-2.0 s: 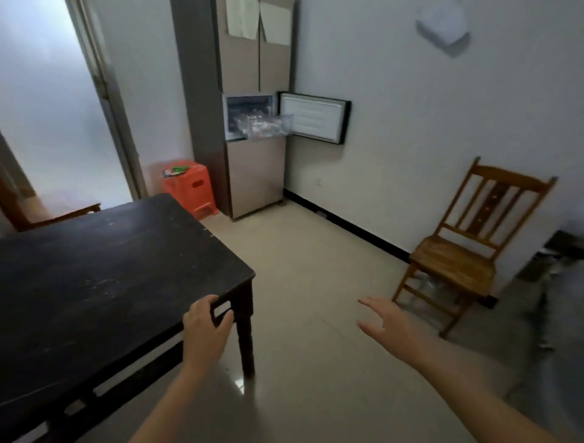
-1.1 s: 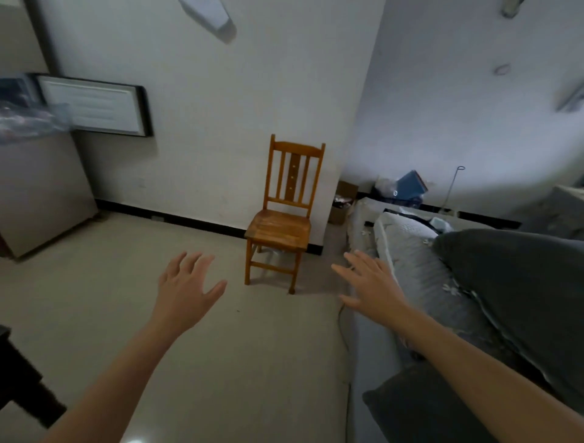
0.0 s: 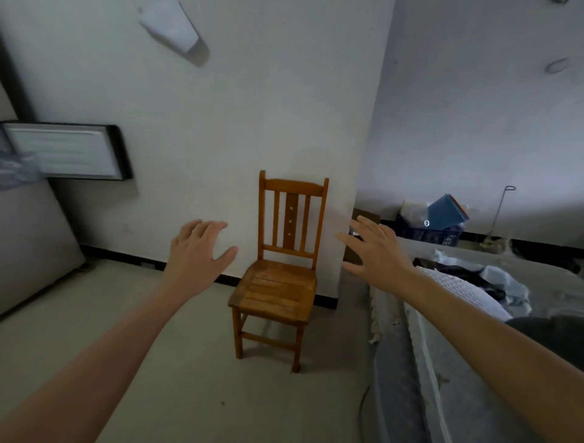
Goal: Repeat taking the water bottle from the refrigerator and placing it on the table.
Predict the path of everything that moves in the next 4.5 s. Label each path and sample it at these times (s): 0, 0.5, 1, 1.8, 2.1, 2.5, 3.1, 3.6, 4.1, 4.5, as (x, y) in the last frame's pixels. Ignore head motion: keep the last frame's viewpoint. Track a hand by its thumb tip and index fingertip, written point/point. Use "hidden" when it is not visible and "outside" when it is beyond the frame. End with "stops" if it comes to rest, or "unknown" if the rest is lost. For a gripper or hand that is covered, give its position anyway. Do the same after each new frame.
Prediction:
left hand: (236, 245)/(223, 222) (193, 215)/(173, 205) (126, 183)/(109, 177) (102, 159)/(85, 155) (90, 172)/(76, 169) (36, 165)/(19, 162) (13, 166)/outside (7, 148)/outside outside outside
right hand: (338, 258)/(333, 225) (268, 218)/(260, 196) (196, 191)/(190, 175) (161, 174)/(153, 162) (152, 182)/(142, 171) (97, 165)/(87, 154) (67, 159)/(57, 151) (47, 147)/(37, 139) (19, 155)/(9, 149) outside

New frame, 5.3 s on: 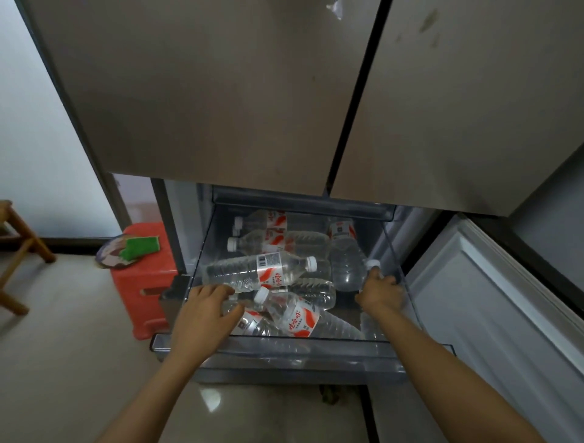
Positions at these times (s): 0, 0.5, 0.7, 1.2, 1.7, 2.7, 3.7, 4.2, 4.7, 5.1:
clear water bottle with red and white label: (376, 306) (375, 303) (376, 302) (376, 301) (376, 300) (376, 299) (331, 252) (139, 282) (21, 387) (93, 400)
clear water bottle with red and white label: (258, 272) (258, 272) (258, 272) (258, 272) (258, 272) (261, 271) (193, 244) outside outside outside
left hand: (244, 300)/(234, 288) (242, 304)/(230, 301) (240, 304)/(229, 305) (240, 305)/(230, 303) (257, 297)/(249, 289) (287, 281)/(290, 243) (211, 240)/(162, 193) outside outside outside
right hand: (355, 296)/(376, 271) (365, 300)/(382, 272) (367, 299)/(375, 266) (363, 291)/(381, 256) (361, 306)/(388, 258) (361, 302)/(393, 266) (315, 254)/(358, 195) (131, 271)/(145, 183) outside (72, 418)/(23, 361)

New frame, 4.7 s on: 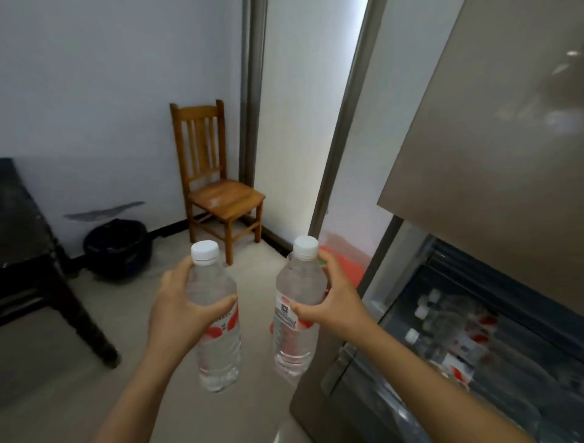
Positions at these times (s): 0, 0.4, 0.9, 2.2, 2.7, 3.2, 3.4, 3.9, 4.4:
clear water bottle with red and white label: (298, 309) (313, 350) outside hidden hidden hidden hidden hidden hidden
clear water bottle with red and white label: (214, 317) (215, 380) outside hidden hidden hidden hidden hidden hidden
left hand: (232, 298)/(202, 254) (230, 356)/(189, 325) outside unknown
right hand: (284, 303)/(304, 252) (298, 350)/(303, 295) outside/(210, 407) unknown

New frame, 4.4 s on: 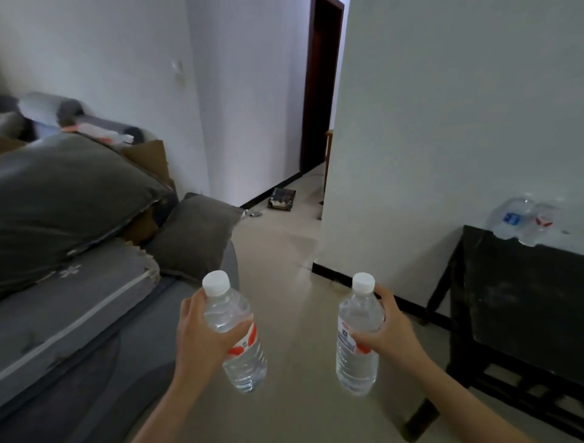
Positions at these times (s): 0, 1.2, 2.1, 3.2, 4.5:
clear water bottle with red and white label: (359, 335) (377, 245) (417, 221) (528, 235) outside
clear water bottle with red and white label: (235, 332) (314, 227) (367, 202) (483, 214) outside
left hand: (247, 324)/(217, 294) (323, 214)/(316, 200) (378, 193)/(372, 184) (498, 210)/(496, 206) outside
right hand: (346, 329)/(360, 292) (368, 229)/(388, 221) (411, 208)/(427, 203) (527, 232)/(563, 230) outside

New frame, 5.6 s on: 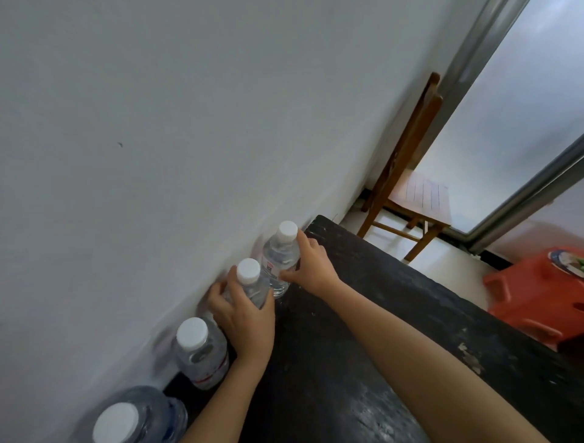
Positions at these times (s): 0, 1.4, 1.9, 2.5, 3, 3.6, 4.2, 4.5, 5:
clear water bottle with red and white label: (280, 260) (277, 290) (277, 290) hidden hidden hidden hidden hidden hidden
clear water bottle with red and white label: (246, 297) (237, 339) (237, 339) hidden hidden hidden hidden hidden hidden
left hand: (275, 292)/(238, 267) outside/(276, 418) outside unknown
right hand: (276, 270)/(292, 225) outside outside unknown

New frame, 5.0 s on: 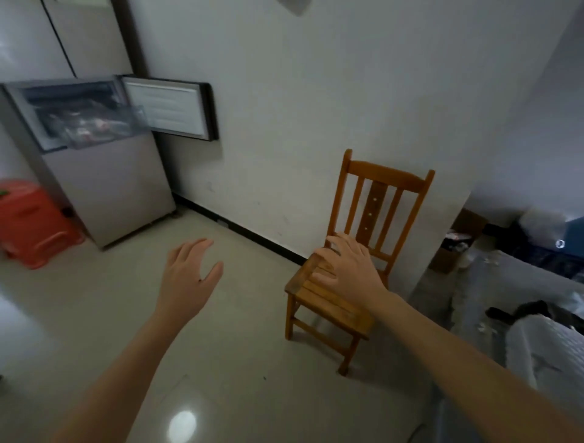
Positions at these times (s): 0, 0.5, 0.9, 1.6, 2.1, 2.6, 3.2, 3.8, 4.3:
left hand: (222, 261)/(208, 245) (188, 193)/(176, 183) (174, 167)/(161, 166) (134, 139)/(122, 130) (94, 125)/(82, 116) (95, 113)/(86, 106) (79, 115)/(71, 110) (80, 110)/(79, 114) (77, 112)/(74, 119)
right hand: (311, 268)/(311, 243) (269, 199)/(270, 187) (241, 181)/(239, 168) (192, 141)/(187, 130) (151, 121)/(151, 120) (142, 110)/(138, 100) (115, 111)/(109, 103) (112, 114)/(110, 115) (99, 108)/(98, 110)

